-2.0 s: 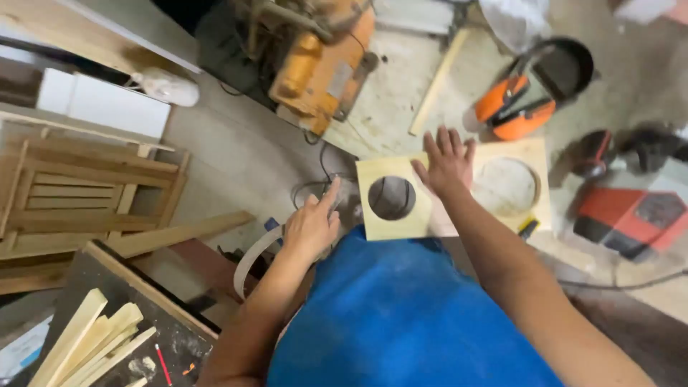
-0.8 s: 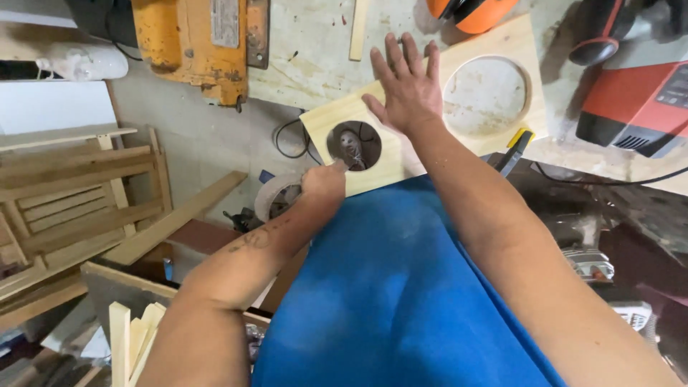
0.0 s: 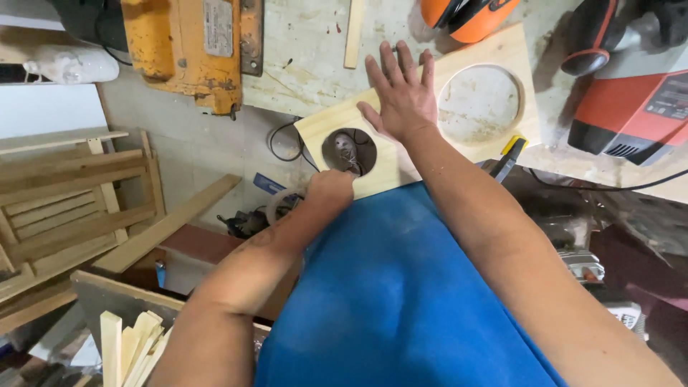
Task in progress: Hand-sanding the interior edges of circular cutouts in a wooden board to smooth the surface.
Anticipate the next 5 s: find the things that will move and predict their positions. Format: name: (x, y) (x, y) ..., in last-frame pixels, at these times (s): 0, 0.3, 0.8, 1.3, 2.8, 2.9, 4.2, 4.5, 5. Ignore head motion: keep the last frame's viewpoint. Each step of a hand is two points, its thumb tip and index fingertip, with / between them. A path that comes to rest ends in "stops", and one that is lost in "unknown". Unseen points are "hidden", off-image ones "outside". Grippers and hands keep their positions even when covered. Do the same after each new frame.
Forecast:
long curled sandpaper strip: (277, 201) (289, 204) (315, 196) (356, 236) (357, 229) (360, 229) (282, 212) (270, 195) (259, 183)
left hand: (349, 184)/(348, 189) (354, 192)/(356, 185) (367, 175)/(372, 159) (377, 176)/(384, 169) (369, 163)/(362, 157) (374, 164)/(374, 163) (350, 187)/(357, 171) (345, 198)/(360, 168) (322, 184)/(327, 167)

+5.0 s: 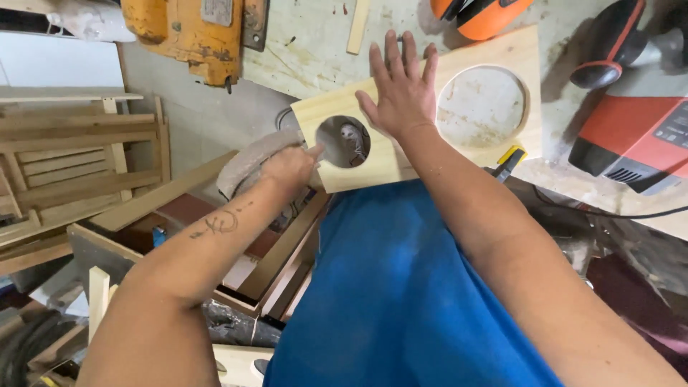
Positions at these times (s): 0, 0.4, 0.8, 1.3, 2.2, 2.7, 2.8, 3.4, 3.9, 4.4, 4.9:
long curled sandpaper strip: (249, 159) (260, 157) (251, 171) (330, 222) (231, 202) (179, 194) (171, 183) (219, 199) (187, 205) (291, 167) (266, 175)
left hand: (314, 169)/(320, 152) (322, 165)/(328, 158) (338, 176)/(334, 164) (377, 147)/(370, 153) (268, 180)/(268, 166) (222, 182)/(226, 175) (215, 185)/(220, 176) (218, 202)/(222, 190) (243, 194)/(257, 170) (283, 172)/(285, 152) (253, 176)/(272, 153)
right hand: (356, 90)/(373, 40) (356, 90)/(373, 41) (356, 89)/(373, 40) (355, 90)/(371, 41) (361, 93)/(374, 53) (298, 162)/(319, 147) (308, 154)/(323, 146) (319, 152)/(321, 149) (315, 181)/(322, 165) (289, 189)/(296, 176) (305, 156)/(322, 138)

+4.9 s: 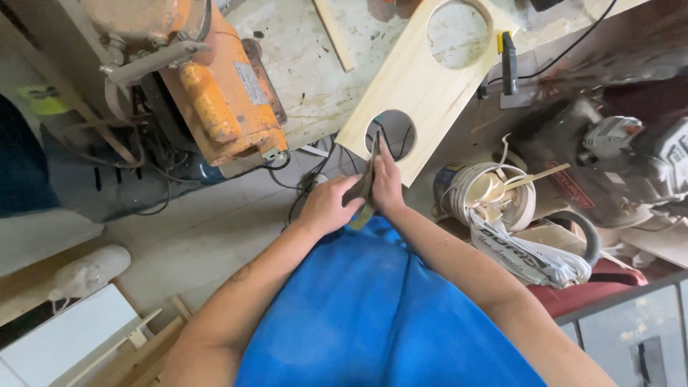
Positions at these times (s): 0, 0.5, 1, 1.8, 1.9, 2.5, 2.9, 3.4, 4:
long curled sandpaper strip: (365, 196) (406, 192) (437, 212) (359, 188) (364, 188) (362, 189) (365, 194) (359, 183) (363, 188)
left hand: (361, 198)/(360, 171) (380, 113)/(375, 102) (414, 88)/(427, 52) (416, 79)/(425, 44) stops
right hand: (382, 156)/(381, 137) (498, 97)/(507, 85) (463, 143)/(459, 136) (359, 143)/(353, 135) (361, 144)/(351, 132) (360, 144)/(354, 124) (360, 150)/(357, 127) (360, 142)/(352, 128) (362, 144)/(352, 130)

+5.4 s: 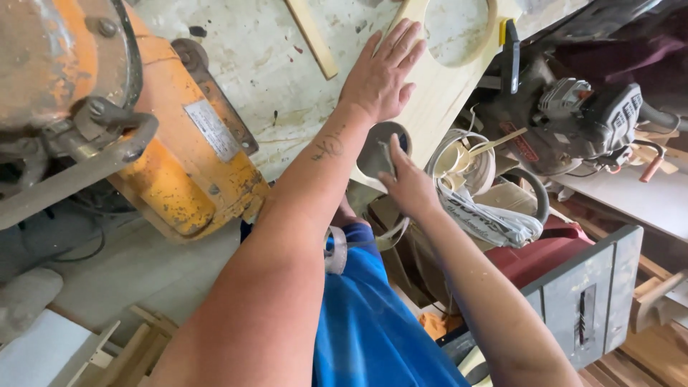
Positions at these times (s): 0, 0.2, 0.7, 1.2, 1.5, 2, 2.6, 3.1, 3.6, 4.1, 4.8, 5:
long curled sandpaper strip: (393, 230) (376, 238) (354, 236) (347, 222) (348, 223) (349, 210) (350, 223) (360, 218) (351, 214) (348, 211) (354, 217) (358, 231)
right hand: (380, 171)/(394, 132) (366, 171)/(377, 146) (349, 174)/(361, 152) (345, 171)/(336, 152) (348, 169)/(339, 155) (352, 168)/(343, 159) (352, 173)/(343, 168) (358, 181)/(343, 154) (352, 173)/(340, 164) (350, 166)/(346, 159) (358, 176)/(346, 152) (359, 184)/(345, 163)

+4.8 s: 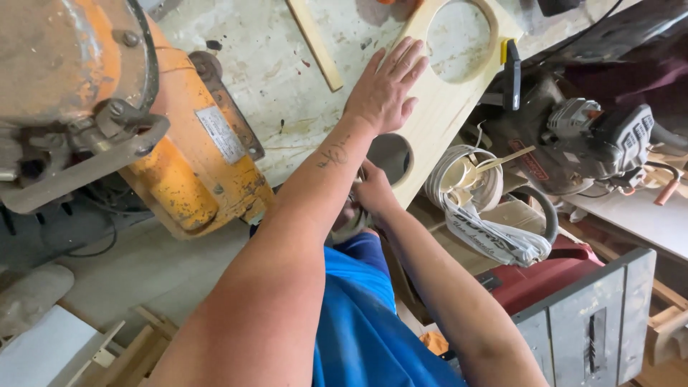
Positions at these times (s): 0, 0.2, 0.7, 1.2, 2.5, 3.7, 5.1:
long curled sandpaper strip: (355, 226) (358, 239) (360, 227) (357, 228) (442, 208) (417, 178) (465, 187)
left hand: (416, 96)/(427, 54) (416, 97)/(427, 53) (416, 95)/(427, 52) (416, 94)/(427, 52) (430, 228)/(434, 189) (425, 204)/(403, 179) (418, 152)/(406, 148)
right hand: (360, 185)/(349, 161) (360, 193)/(348, 172) (359, 175)/(348, 167) (366, 182)/(351, 162) (432, 220)/(415, 223) (413, 87)/(394, 51) (386, 96)/(360, 52)

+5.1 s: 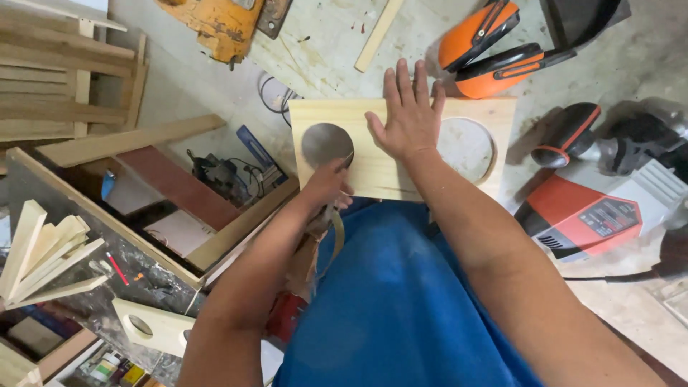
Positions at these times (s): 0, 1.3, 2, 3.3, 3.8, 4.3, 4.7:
long curled sandpaper strip: (337, 228) (345, 160) (342, 165) (345, 165) (331, 170) (357, 175) hidden
left hand: (344, 172)/(349, 165) (349, 176)/(345, 158) (346, 187)/(342, 162) (349, 179)/(348, 156) (328, 192)/(331, 170) (359, 186)/(361, 176) (358, 163)/(365, 165)
right hand: (368, 115)/(389, 71) (366, 122)/(387, 79) (367, 120)/(388, 79) (367, 120)/(387, 78) (368, 118)/(388, 77) (369, 131)/(386, 90) (366, 119)/(388, 76)

